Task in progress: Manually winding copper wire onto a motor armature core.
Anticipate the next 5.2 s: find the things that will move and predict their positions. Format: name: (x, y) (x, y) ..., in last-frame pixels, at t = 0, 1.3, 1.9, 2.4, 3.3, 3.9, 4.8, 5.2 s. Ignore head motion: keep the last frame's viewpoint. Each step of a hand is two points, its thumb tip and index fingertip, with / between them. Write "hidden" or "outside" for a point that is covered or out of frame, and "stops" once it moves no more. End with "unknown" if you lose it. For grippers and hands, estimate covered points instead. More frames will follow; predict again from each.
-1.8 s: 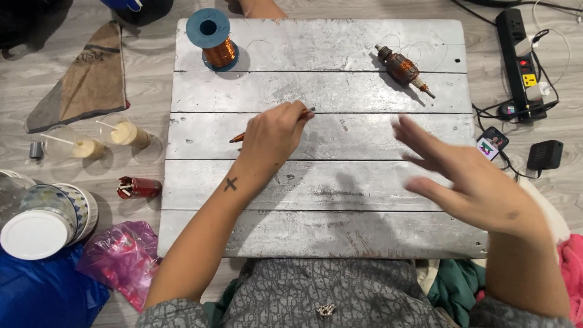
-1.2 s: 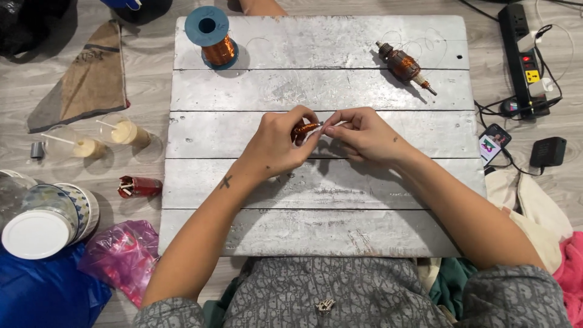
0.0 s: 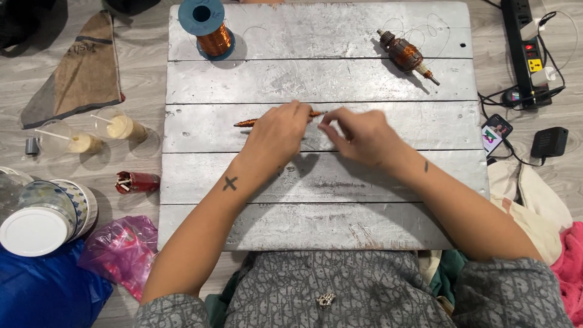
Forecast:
thin rod wound with copper wire: (278, 118) (288, 121) (296, 131) (273, 122) (272, 121) (283, 139) (272, 133) (299, 144)
left hand: (307, 115)/(304, 116) (318, 123)/(320, 123) (325, 126)/(321, 124) (297, 108)/(296, 108) (297, 104)/(295, 105) (319, 142)/(312, 144) (305, 127)/(298, 132) (312, 143)/(314, 150)
right hand: (324, 127)/(321, 121) (331, 113)/(329, 111) (335, 104)/(335, 101) (327, 132)/(328, 128) (318, 120)/(315, 117) (330, 116)/(328, 112) (321, 140)/(315, 138) (325, 129)/(324, 128)

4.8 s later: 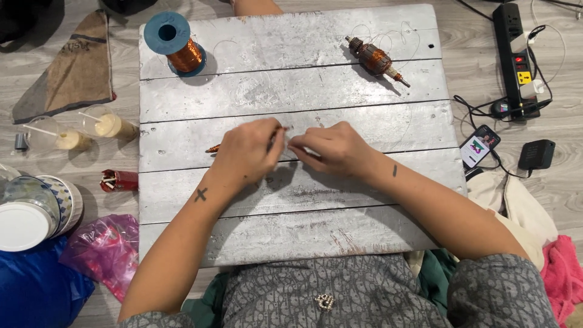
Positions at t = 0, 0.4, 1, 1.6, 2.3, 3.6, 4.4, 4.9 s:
thin rod wound with copper wire: (249, 139) (272, 151) (264, 139) (256, 143) (271, 132) (276, 134) (277, 136) (280, 136)
left hand: (281, 133)/(276, 138) (284, 150)/(288, 157) (282, 131)/(285, 137) (283, 135)/(284, 134) (287, 127)/(291, 127) (291, 126)/(292, 130) (294, 129)/(297, 131) (297, 132)/(298, 132)
right hand: (297, 146)/(290, 145) (299, 135)/(298, 134) (300, 136)/(299, 135) (298, 140)/(305, 144) (306, 125)/(305, 122) (295, 137)/(297, 137) (303, 128)/(301, 127) (305, 127)/(303, 125)

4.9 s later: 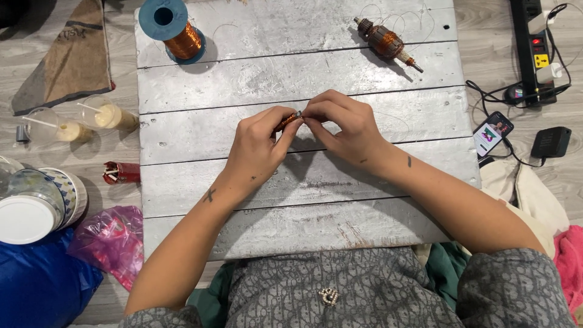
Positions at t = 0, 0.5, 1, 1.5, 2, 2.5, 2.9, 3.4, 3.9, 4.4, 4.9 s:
thin rod wound with copper wire: (281, 125) (277, 127) (279, 133) (283, 136) (265, 138) (265, 136) (284, 138) (288, 140) (281, 132) (278, 131) (284, 140)
left hand: (298, 119)/(299, 120) (296, 122)/(303, 122) (294, 133)/(302, 135) (297, 135)/(306, 133) (301, 132)/(305, 130) (302, 132)/(305, 128) (303, 139)/(311, 137) (302, 140)/(312, 136) (297, 129)/(305, 131) (296, 129)/(294, 123) (307, 137)/(305, 134)
right hand: (307, 114)/(304, 112) (307, 118)/(303, 113) (313, 124)/(308, 126) (311, 126)/(308, 129) (313, 129)/(317, 137) (320, 125)/(312, 129) (314, 130)/(308, 128) (316, 134)/(316, 139) (314, 127)/(313, 124) (317, 128)/(318, 126) (313, 134)/(312, 134)

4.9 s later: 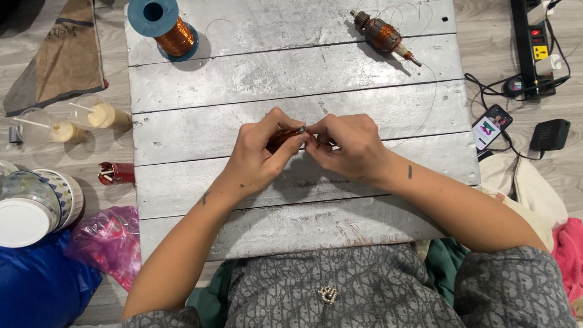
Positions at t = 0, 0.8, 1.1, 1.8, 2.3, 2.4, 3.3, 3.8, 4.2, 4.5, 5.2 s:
thin rod wound with copper wire: (281, 138) (277, 129) (281, 137) (288, 145) (276, 125) (276, 124) (284, 130) (280, 138) (268, 150) (276, 146) (281, 143)
left hand: (303, 133)/(302, 131) (289, 123)/(285, 119) (297, 131)/(296, 127) (305, 144)/(303, 139) (289, 122)/(285, 116) (289, 117)/(285, 113) (298, 128)/(295, 121) (300, 135)/(300, 128) (317, 162)/(326, 156) (310, 144)/(313, 136) (304, 135)/(304, 134)
right hand: (309, 130)/(308, 131) (314, 126)/(316, 128) (313, 133)/(312, 136) (313, 123)/(313, 124) (311, 124)/(309, 119) (307, 125)/(305, 121) (312, 120)/(308, 112) (315, 131)/(312, 97) (329, 158)/(315, 132) (320, 146)/(318, 140) (320, 146)/(309, 142)

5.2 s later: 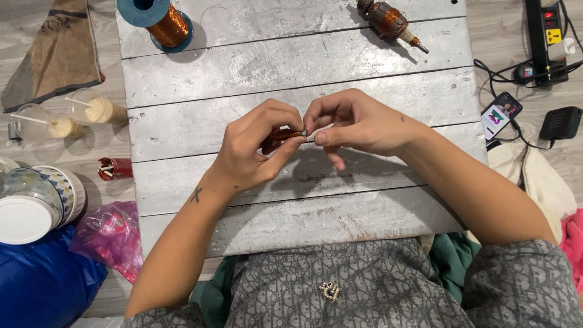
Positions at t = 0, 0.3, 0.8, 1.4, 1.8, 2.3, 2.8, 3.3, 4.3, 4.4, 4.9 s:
thin rod wound with copper wire: (279, 137) (279, 137) (281, 138) (279, 140) (275, 138) (276, 140) (279, 140) (274, 125) (229, 123) (229, 122) (218, 118)
left hand: (303, 128)/(303, 127) (303, 130)/(302, 128) (299, 127)/(301, 126) (294, 132)/(300, 128) (292, 130)/(296, 128) (292, 131)/(297, 129) (295, 130)/(301, 128) (286, 111)/(294, 111) (228, 72)/(243, 89) (227, 71)/(242, 90) (213, 68)/(229, 87)
right hand: (320, 139)/(309, 134) (319, 150)/(307, 137) (307, 137)/(310, 133) (315, 127)/(317, 129) (320, 124)/(319, 126) (319, 122)/(316, 123) (305, 137)/(315, 146) (302, 122)/(307, 123) (339, 73)/(334, 74) (340, 73)/(336, 74) (344, 65)/(343, 68)

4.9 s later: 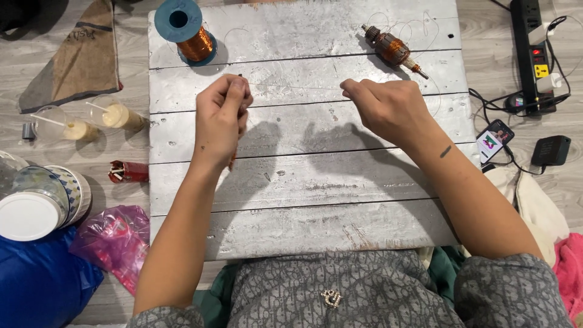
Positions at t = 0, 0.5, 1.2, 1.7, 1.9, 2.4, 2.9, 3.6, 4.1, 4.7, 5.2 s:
thin rod wound with copper wire: (236, 124) (279, 134) (261, 123) (238, 109) (224, 103) (258, 123) (287, 150) (277, 123) (261, 122) (274, 133) (283, 151)
left hand: (235, 79)/(249, 96) (297, 115)/(299, 128) (277, 103)/(284, 123) (249, 88)/(262, 107) (237, 81)/(249, 100) (280, 108)/(283, 112) (294, 150)/(299, 157) (288, 118)/(296, 113) (294, 117)/(287, 112) (302, 129)/(302, 123) (310, 156)/(313, 153)
right hand: (352, 84)/(350, 87) (301, 130)/(300, 105) (321, 115)/(314, 119) (330, 108)/(328, 115) (332, 103)/(330, 110) (303, 136)/(302, 100) (314, 134)/(309, 137) (312, 140)/(310, 138) (313, 148)/(311, 149) (325, 136)/(323, 139) (320, 120)/(322, 117)

